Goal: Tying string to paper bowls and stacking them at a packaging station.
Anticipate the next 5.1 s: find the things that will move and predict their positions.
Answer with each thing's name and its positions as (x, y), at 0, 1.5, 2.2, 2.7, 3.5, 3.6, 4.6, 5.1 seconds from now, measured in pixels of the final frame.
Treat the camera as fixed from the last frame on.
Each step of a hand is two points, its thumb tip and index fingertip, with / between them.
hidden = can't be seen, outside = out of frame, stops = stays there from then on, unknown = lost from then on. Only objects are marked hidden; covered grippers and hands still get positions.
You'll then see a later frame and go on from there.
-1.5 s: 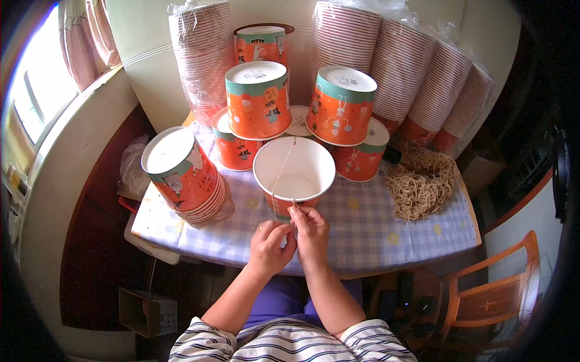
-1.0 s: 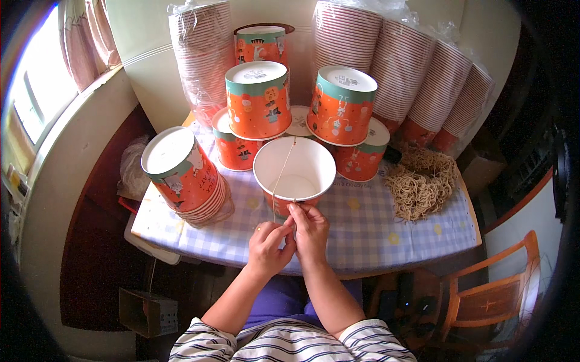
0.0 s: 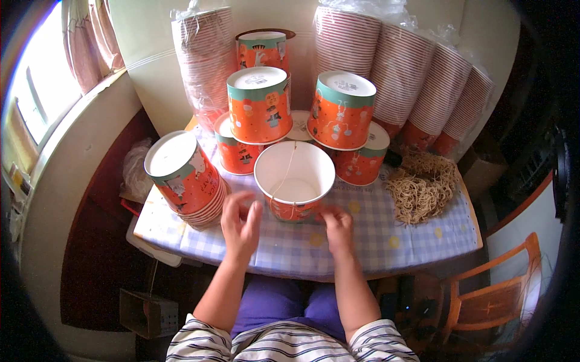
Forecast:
orange paper bowl with teal band: (294, 181) (295, 180) (272, 178) (288, 189) (295, 190) (295, 189) (307, 200) (321, 206)
tan string: (275, 191) hidden (287, 200) (302, 214) (311, 217) (310, 217) (303, 222) (300, 224)
left hand: (259, 205)/(251, 195) (298, 253)/(295, 241) (290, 207)/(292, 193) (306, 220)/(307, 211) (316, 219)/(313, 218) (316, 219)/(313, 218) (257, 202)/(256, 192) (301, 230)/(294, 219)
right hand: (323, 206)/(318, 209) (328, 204)/(333, 200) (325, 218)/(336, 204) (307, 220)/(311, 215) (311, 225)/(312, 220) (311, 225)/(311, 219) (330, 225)/(325, 222) (364, 216)/(356, 203)

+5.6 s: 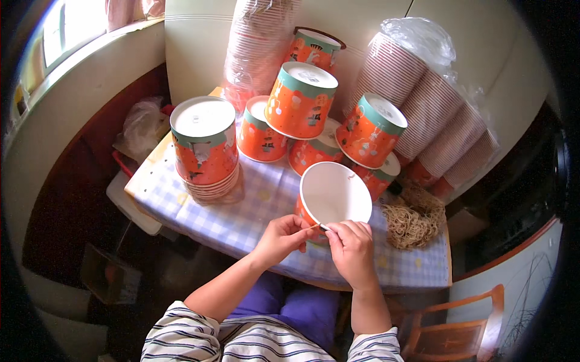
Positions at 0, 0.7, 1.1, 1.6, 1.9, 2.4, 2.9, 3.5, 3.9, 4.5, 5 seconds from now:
orange paper bowl with teal band: (333, 201) (332, 200) (333, 200) (333, 201) (333, 201) (326, 196) (318, 195) (303, 136) (217, 104) (202, 132) (205, 134)
tan string: (313, 227) (317, 224) (317, 223) (317, 224) (314, 224) hidden hidden (249, 123) (210, 139) (207, 161) (209, 163)
left hand: (311, 230)/(310, 230) (311, 222)/(310, 226) (312, 221)/(307, 229) (311, 221)/(308, 230) (288, 207)/(293, 210) (292, 190)/(294, 168) (276, 192)/(279, 170) (215, 191)/(219, 188) (166, 167)/(167, 158) (180, 172)/(179, 161) (181, 172)/(181, 161)
right hand: (329, 232)/(331, 226) (321, 229)/(325, 221) (322, 228)/(325, 221) (321, 229)/(325, 220) (354, 235)/(363, 228) (346, 232)/(349, 222) (342, 237)/(348, 223) (357, 186)/(361, 173) (277, 105)/(272, 100) (242, 105)/(241, 106) (244, 112)/(244, 115)

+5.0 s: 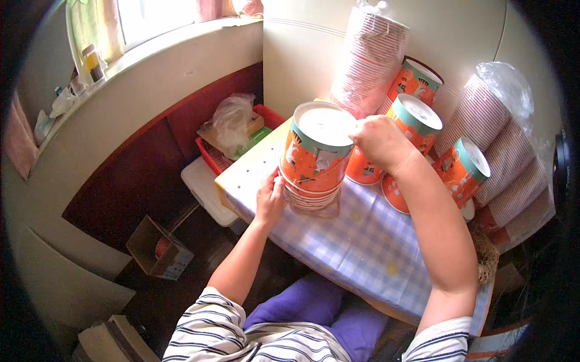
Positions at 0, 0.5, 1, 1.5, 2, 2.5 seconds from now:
right hand: (362, 137)/(361, 139) (360, 142)/(360, 143) (356, 144)/(353, 144) (356, 147)/(354, 146) (359, 149)/(356, 141) (376, 237)/(377, 231)

